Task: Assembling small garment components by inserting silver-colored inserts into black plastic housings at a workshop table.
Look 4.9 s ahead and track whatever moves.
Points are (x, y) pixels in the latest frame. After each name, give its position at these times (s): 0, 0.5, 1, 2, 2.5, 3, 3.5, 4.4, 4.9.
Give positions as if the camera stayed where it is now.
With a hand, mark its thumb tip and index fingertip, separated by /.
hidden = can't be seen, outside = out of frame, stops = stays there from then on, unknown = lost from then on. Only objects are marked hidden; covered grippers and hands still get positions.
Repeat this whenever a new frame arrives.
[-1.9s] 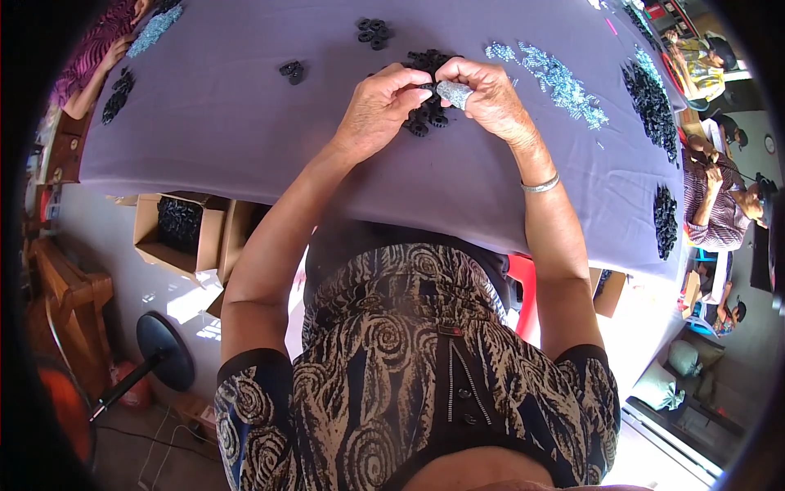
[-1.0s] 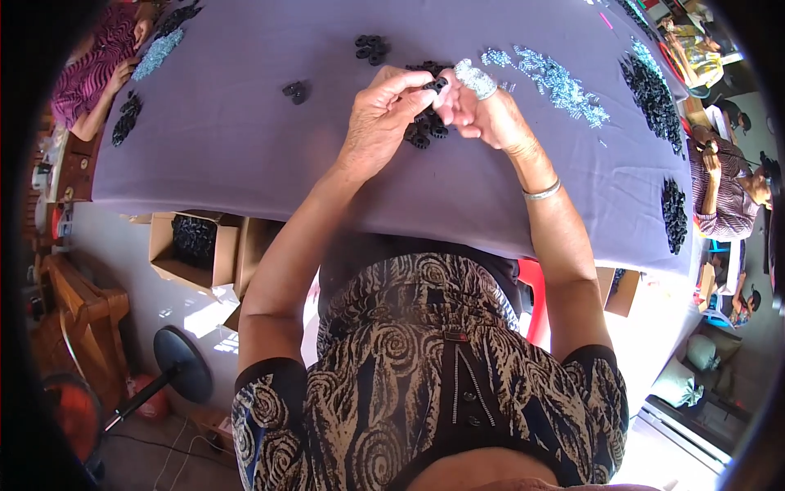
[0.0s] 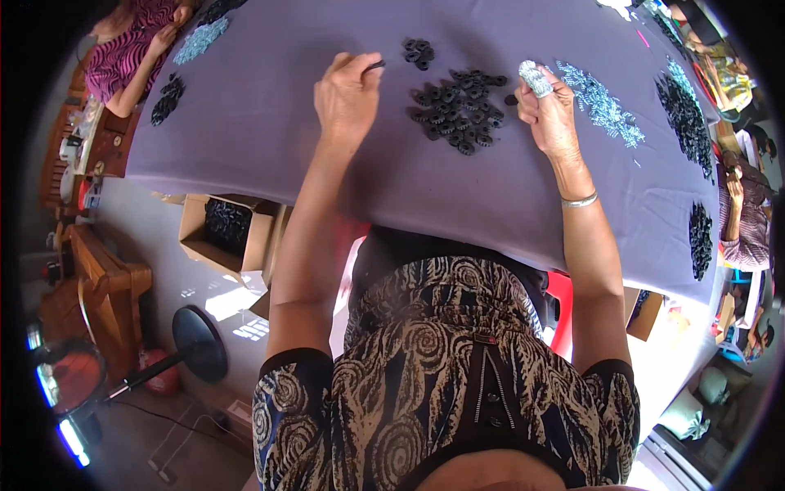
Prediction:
black plastic ring housing: (375, 65) hidden hidden (367, 87) stops
black plastic ring housing: (495, 81) (495, 81) (495, 81) (501, 82) (473, 97) (465, 98) (461, 95) (445, 85) (456, 93)
left hand: (377, 69)/(378, 60) (380, 73)/(384, 59) (410, 75)/(407, 66) (429, 69)/(428, 107) (472, 106)/(468, 88) (463, 107)/(467, 91) (461, 101)/(465, 86) (445, 88)/(446, 78) (456, 98)/(458, 83)
right hand: (526, 74)/(526, 91) (551, 64)/(543, 76) (566, 61)/(568, 99) (510, 95)/(512, 87) (487, 101)/(478, 92) (515, 82)/(507, 64) (506, 91)/(498, 72) (553, 78)/(551, 69) (531, 110)/(529, 105)

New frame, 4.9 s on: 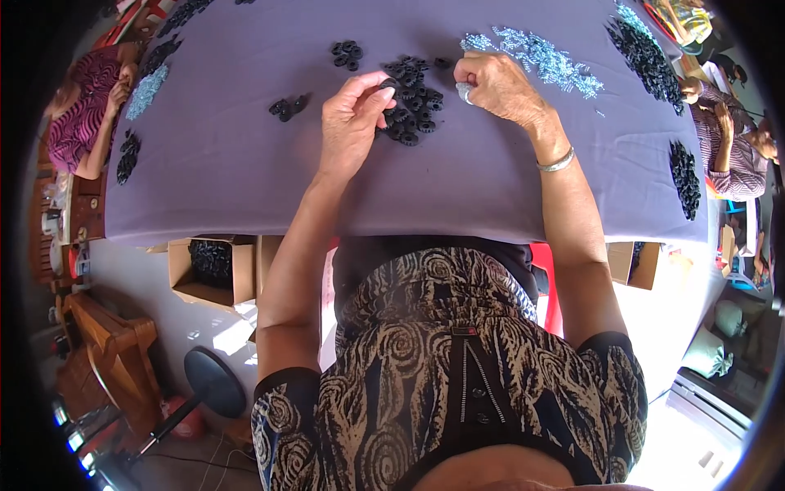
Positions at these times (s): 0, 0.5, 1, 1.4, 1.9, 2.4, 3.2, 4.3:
black plastic ring housing: (388, 86) (401, 91) (408, 95) (409, 95) (367, 74) (378, 80) (405, 90) (406, 94)
small black plastic plunger: (442, 63) hidden hidden hidden hidden (428, 69) (423, 78) (415, 87)
left hand: (389, 91)/(389, 75) (401, 96)/(402, 79) (409, 103)/(413, 89) (411, 102)/(414, 90) (367, 80)/(367, 67) (380, 84)/(380, 70) (407, 96)/(409, 84) (408, 100)/(411, 89)
right hand: (474, 83)/(470, 79) (425, 78)/(427, 78) (417, 83)/(415, 81) (422, 77)/(416, 75) (447, 58)/(432, 48) (450, 73)/(427, 64) (435, 72)/(424, 67) (433, 87)/(416, 78)

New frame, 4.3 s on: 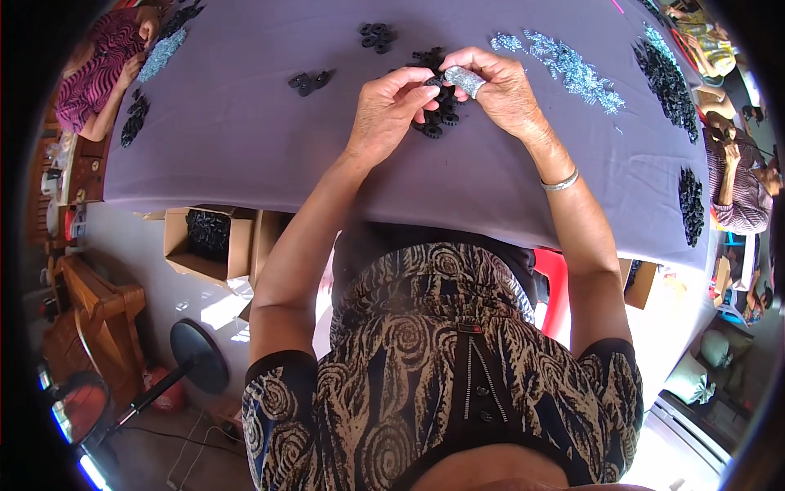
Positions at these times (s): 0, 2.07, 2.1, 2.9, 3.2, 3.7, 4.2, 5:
black plastic ring housing: (434, 83) (440, 89) (440, 89) (329, 73) stops
black plastic ring housing: hidden (475, 58) (475, 58) (475, 58) (475, 58) (476, 63) (438, 75) (426, 76)
left hand: (434, 89)/(438, 79) (455, 98)/(459, 83) (454, 98)/(458, 83) (328, 76)/(328, 63) (339, 67)/(342, 55) (413, 83)/(418, 71) (439, 93)/(435, 69) (424, 82)/(426, 66)
right hand: (460, 80)/(445, 69) (458, 80)/(466, 102) (457, 80)/(466, 103) (503, 45)/(497, 48) (493, 66)/(479, 46) (484, 74)/(472, 51) (448, 83)/(442, 63) (543, 68)/(537, 61)

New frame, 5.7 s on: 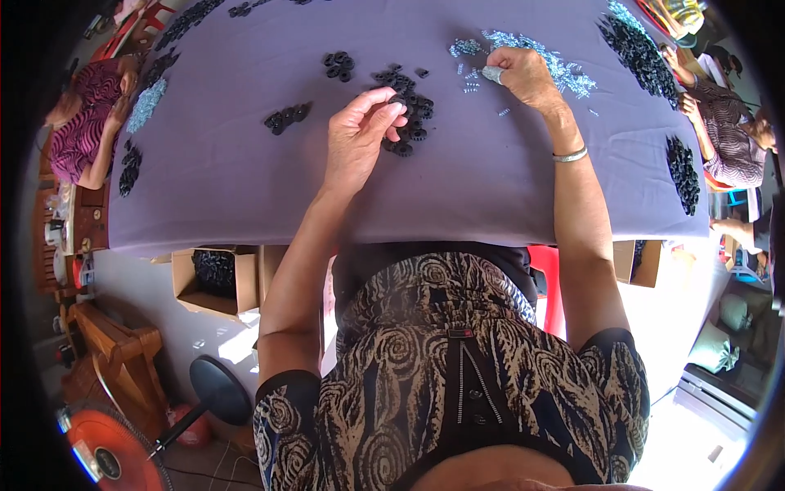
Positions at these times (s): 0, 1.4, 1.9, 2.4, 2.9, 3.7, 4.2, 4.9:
black plastic ring housing: (396, 101) (402, 104) (393, 99) (381, 94) (386, 95) (399, 100) stops
small black plastic plunger: (422, 72) hidden hidden hidden hidden (404, 88) (403, 93) hidden
left hand: (396, 106)/(397, 92) (402, 110)/(403, 96) (395, 105)/(396, 93) (382, 98)/(383, 85) (386, 100)/(386, 87) (398, 106)/(400, 92) (398, 106)/(398, 92) (402, 110)/(404, 98)
right hand: (496, 71)/(493, 66) (420, 102)/(417, 90) (428, 82)/(415, 69) (450, 74)/(428, 58) (442, 76)/(428, 65) (415, 88)/(405, 82) (413, 91)/(404, 87) (412, 96)/(408, 93)

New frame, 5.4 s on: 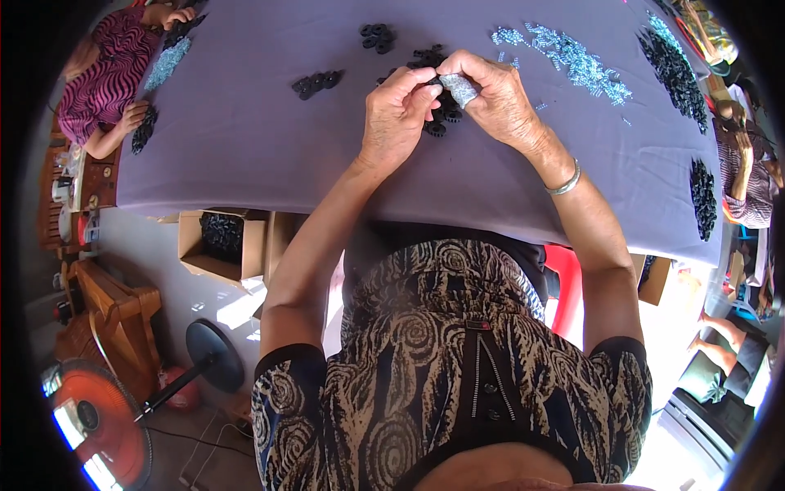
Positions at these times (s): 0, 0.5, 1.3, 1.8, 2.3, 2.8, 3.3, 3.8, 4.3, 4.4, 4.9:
black plastic ring housing: (434, 81) (445, 74) (414, 63) hidden hidden hidden hidden (325, 91) stops
black plastic ring housing: hidden hidden hidden hidden hidden hidden (466, 87) (456, 75) (445, 83) (443, 85) (433, 80)
left hand: (438, 90)/(441, 76) (440, 87)/(442, 69) (416, 73)/(411, 59) (325, 81)/(326, 77) (373, 77)/(367, 70) (385, 78)/(384, 68) (385, 56)/(384, 91) (414, 69)/(414, 85) (440, 92)/(435, 65) (439, 93)/(433, 69) (433, 90)/(435, 72)
right hand: (451, 80)/(448, 70) (467, 49)/(458, 92) (473, 59)/(479, 94) (487, 54)/(477, 40) (461, 71)/(452, 59) (487, 77)/(477, 68) (484, 96)/(462, 78) (462, 86)/(455, 68) (454, 90)/(446, 69) (453, 92)/(444, 70) (453, 77)/(449, 55)

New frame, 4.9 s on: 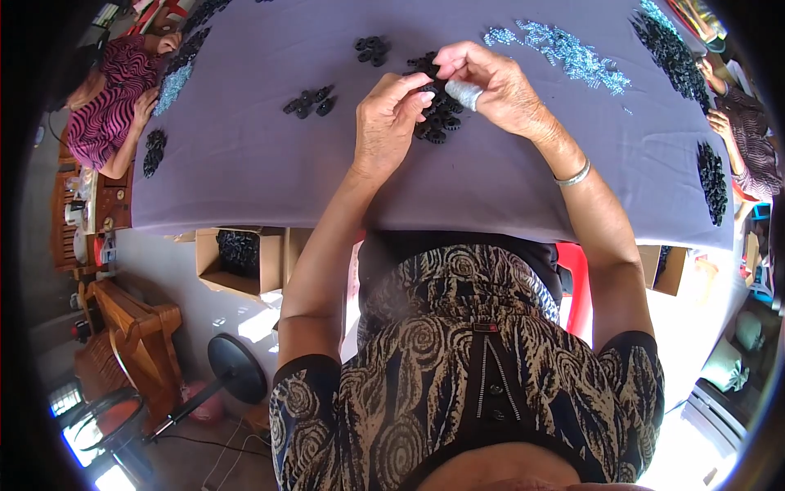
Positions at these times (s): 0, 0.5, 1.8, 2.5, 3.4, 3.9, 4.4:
right hand: (448, 82)/(441, 61) (531, 23)/(539, 62) (483, 76)/(466, 61) (506, 62)/(496, 53) (447, 74)/(443, 70) (450, 83)/(446, 75) (483, 58)/(470, 47)

